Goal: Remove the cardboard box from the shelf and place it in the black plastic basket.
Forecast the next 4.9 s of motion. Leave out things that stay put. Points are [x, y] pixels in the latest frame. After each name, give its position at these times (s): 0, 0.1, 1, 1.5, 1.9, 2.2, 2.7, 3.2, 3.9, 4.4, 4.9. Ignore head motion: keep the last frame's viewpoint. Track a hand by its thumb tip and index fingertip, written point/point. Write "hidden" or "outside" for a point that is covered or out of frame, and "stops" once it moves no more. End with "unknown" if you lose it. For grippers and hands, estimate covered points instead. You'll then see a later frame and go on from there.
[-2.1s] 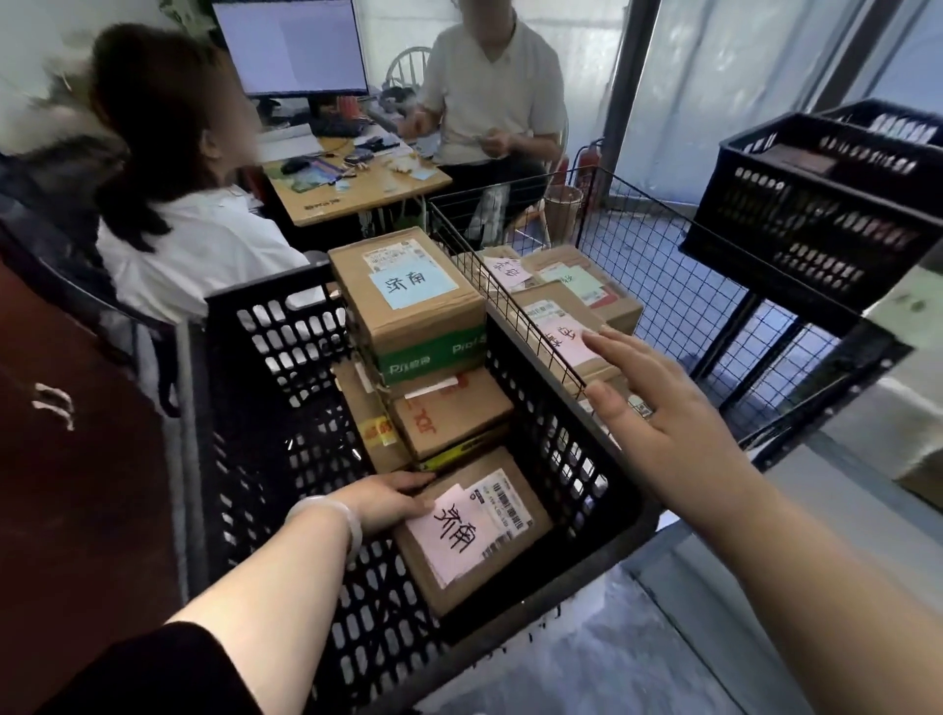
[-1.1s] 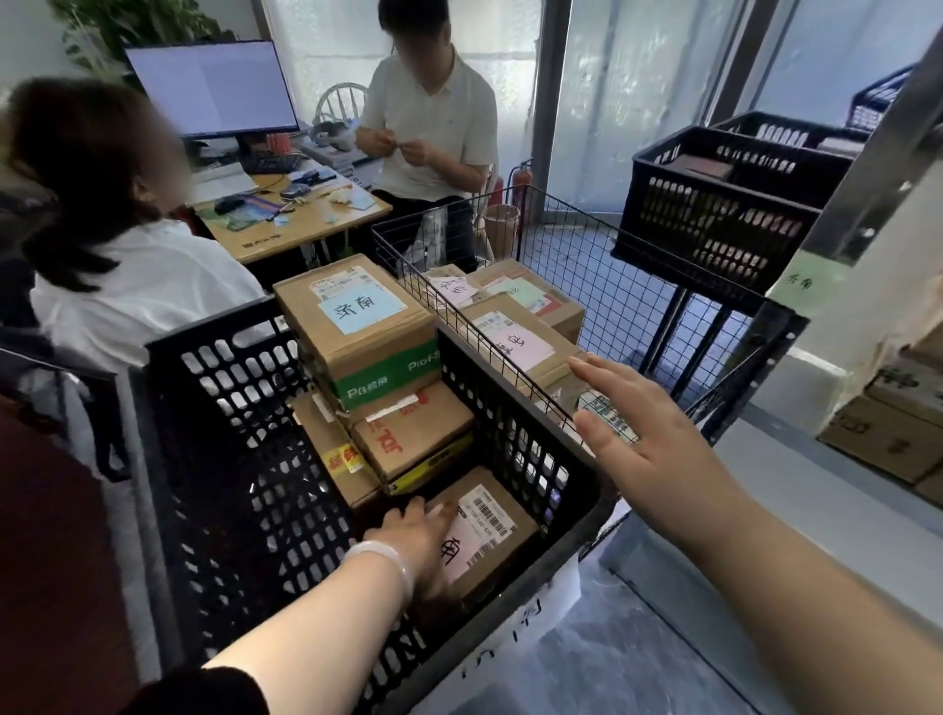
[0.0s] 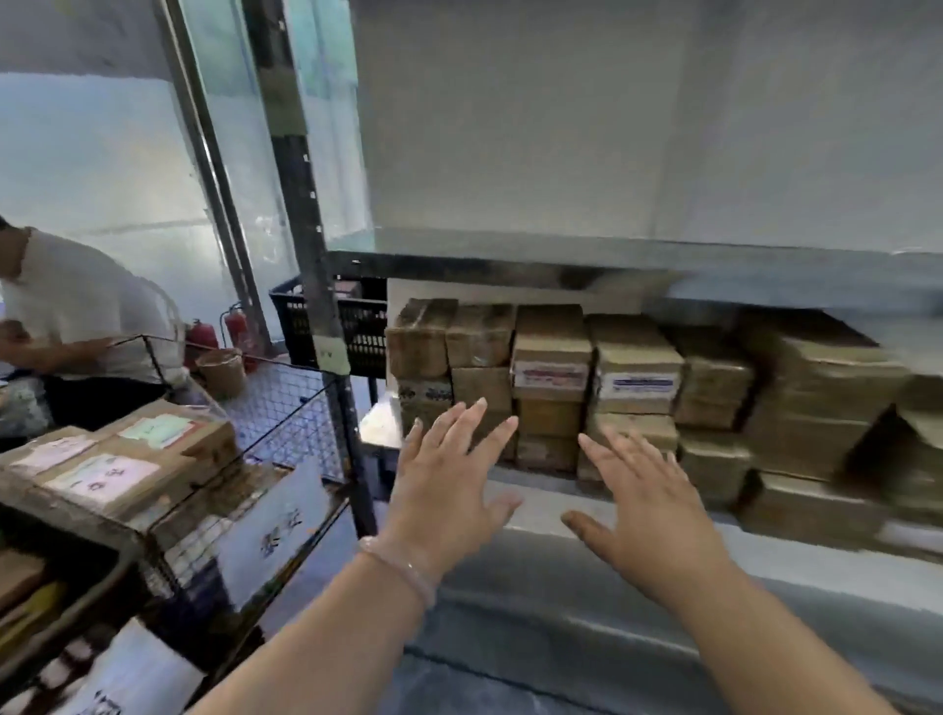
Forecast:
cardboard box with pink 泰安 note: [906, 450] [906, 450] [906, 450] [909, 431] outside outside outside [798, 498] [344, 632] [121, 601] [171, 354]
left hand: [524, 484]/[514, 405] [636, 496]/[628, 413] outside outside/[919, 394] outside outside outside outside/[752, 506] outside [82, 714]/outside [65, 392]/[8, 388]
right hand: [561, 497]/[585, 418] [670, 513]/[701, 430] outside outside outside outside outside outside/[930, 453] [440, 665]/[422, 541] [214, 590]/[214, 503] [218, 341]/[205, 316]

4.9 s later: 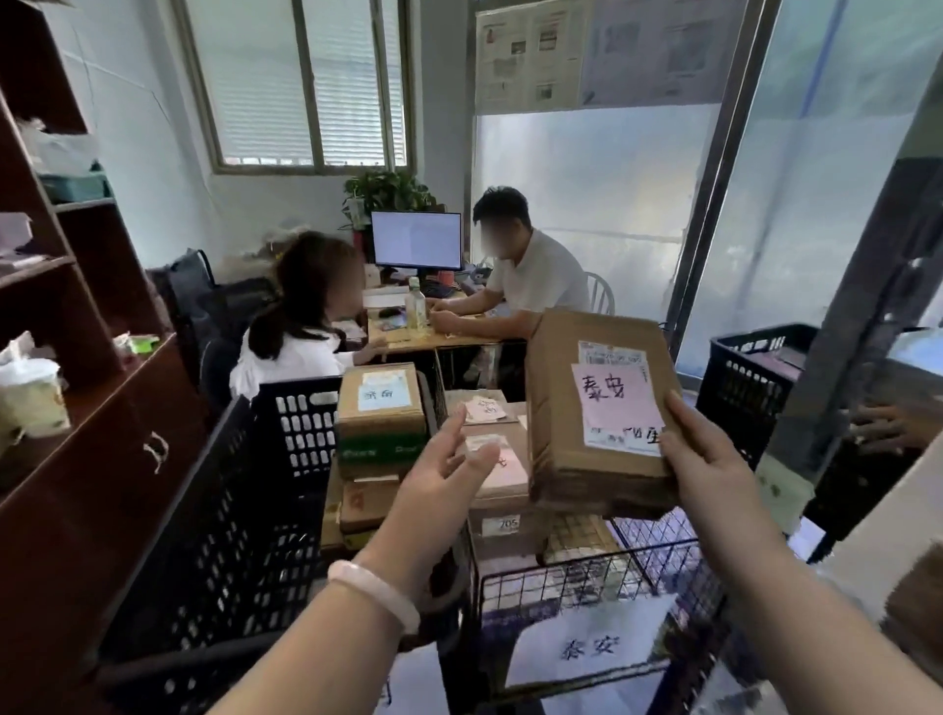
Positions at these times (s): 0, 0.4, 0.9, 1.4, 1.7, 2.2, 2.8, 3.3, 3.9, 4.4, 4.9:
cardboard box with pink 泰安 note: [604, 413] [618, 460] [602, 516] [593, 522] [592, 525] [593, 530] [593, 530] hidden hidden hidden hidden
left hand: [500, 433]/[471, 394] [515, 442]/[510, 408] [511, 440]/[514, 416] [525, 452]/[534, 422] [535, 452]/[542, 420] [626, 475]/[632, 420] outside unknown
right hand: [662, 429]/[664, 390] [651, 449]/[645, 424] [618, 488]/[615, 472] [612, 518]/[601, 478] [590, 515]/[593, 473] [630, 492]/[660, 431] outside unknown

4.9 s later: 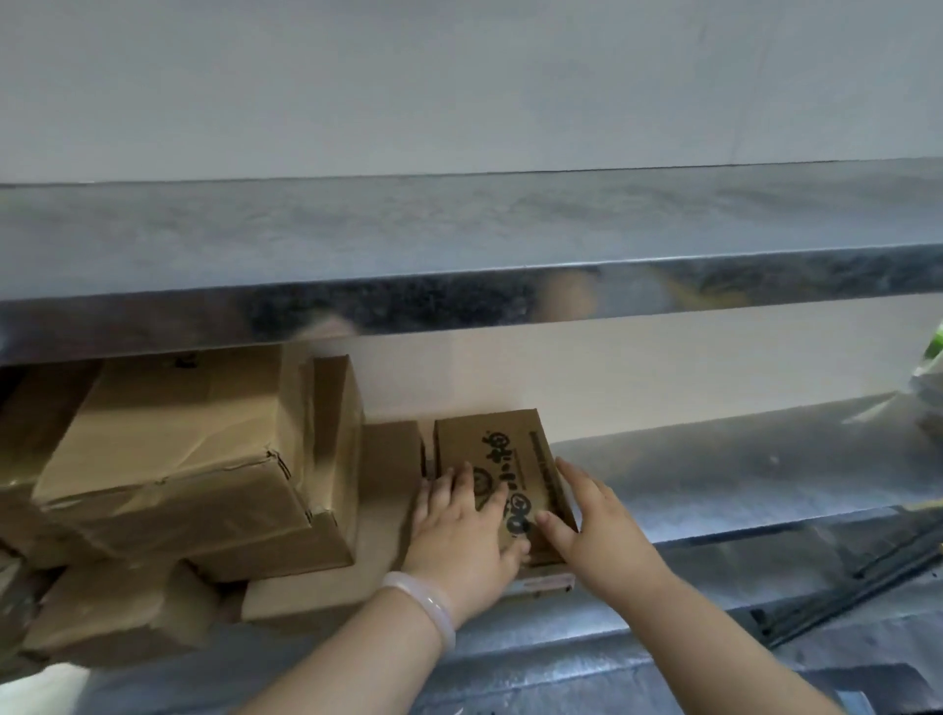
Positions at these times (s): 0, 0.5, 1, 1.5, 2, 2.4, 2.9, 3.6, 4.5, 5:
logo-printed cardboard box with green 济南 note: [501, 494] [562, 501] [621, 572] outside hidden hidden hidden hidden hidden hidden
left hand: [525, 529]/[504, 469] [580, 535]/[533, 476] [622, 623]/[522, 537] outside unknown
right hand: [538, 509]/[555, 453] [600, 511]/[590, 487] [733, 654]/[700, 508] outside unknown

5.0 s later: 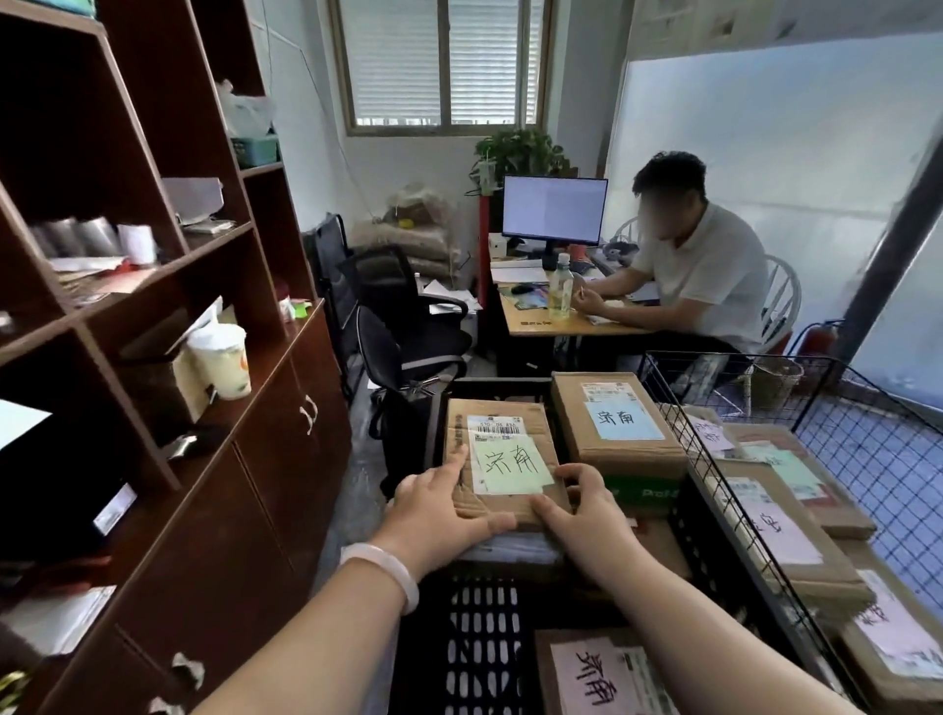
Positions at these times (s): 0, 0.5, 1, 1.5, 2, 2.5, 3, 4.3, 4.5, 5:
logo-printed cardboard box with green 济南 note: [504, 469] [503, 464] [507, 474] [497, 468] [493, 484] stops
left hand: [512, 513]/[461, 442] [510, 500]/[477, 443] [497, 513]/[499, 463] [505, 510]/[522, 457] [756, 612]/[762, 509] unknown
right hand: [530, 493]/[552, 466] [537, 494]/[547, 454] [575, 509]/[574, 469] [604, 536]/[610, 484] [836, 700]/[911, 593] unknown

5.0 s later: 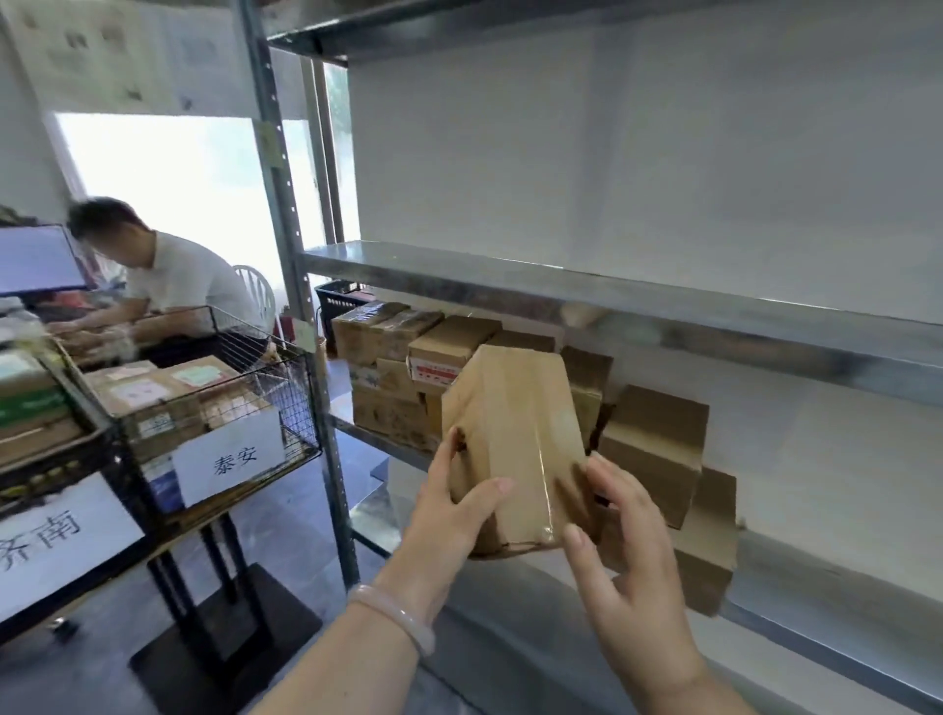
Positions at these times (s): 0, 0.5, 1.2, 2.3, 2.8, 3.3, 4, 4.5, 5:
small cardboard box with green 泰安 note: [519, 450] [303, 417] [30, 411] [153, 326] [107, 350] stops
left hand: [520, 487]/[467, 420] [262, 447]/[229, 413] outside [107, 337]/[89, 317] [80, 344]/[62, 320] [91, 342]/[69, 317] [170, 370]/[171, 335] [331, 404]/[334, 345] [573, 456]/[584, 394]
right hand: [561, 519]/[576, 458] [253, 508]/[278, 427] [43, 442]/[39, 395] [170, 320]/[171, 306] [126, 333]/[131, 330] [108, 335]/[118, 317] [160, 385]/[186, 340] [320, 423]/[351, 361] [575, 472]/[615, 413]

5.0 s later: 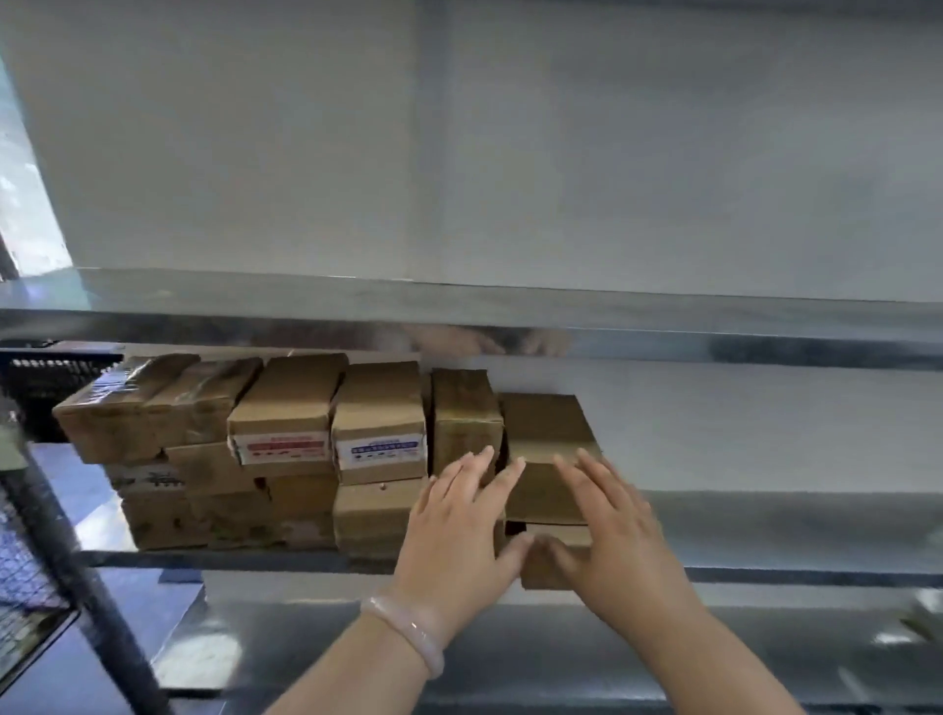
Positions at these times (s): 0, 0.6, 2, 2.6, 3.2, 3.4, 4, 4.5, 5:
plain taped cardboard box with green 济南 note: [550, 450] [549, 453] [509, 452] [63, 597] outside outside hidden outside outside
left hand: [533, 516]/[522, 438] [568, 498]/[548, 437] [510, 515]/[444, 457] outside unknown
right hand: [535, 532]/[555, 447] [576, 439]/[598, 438] [574, 493]/[586, 434] [95, 657]/[136, 539] outside outside outside outside outside

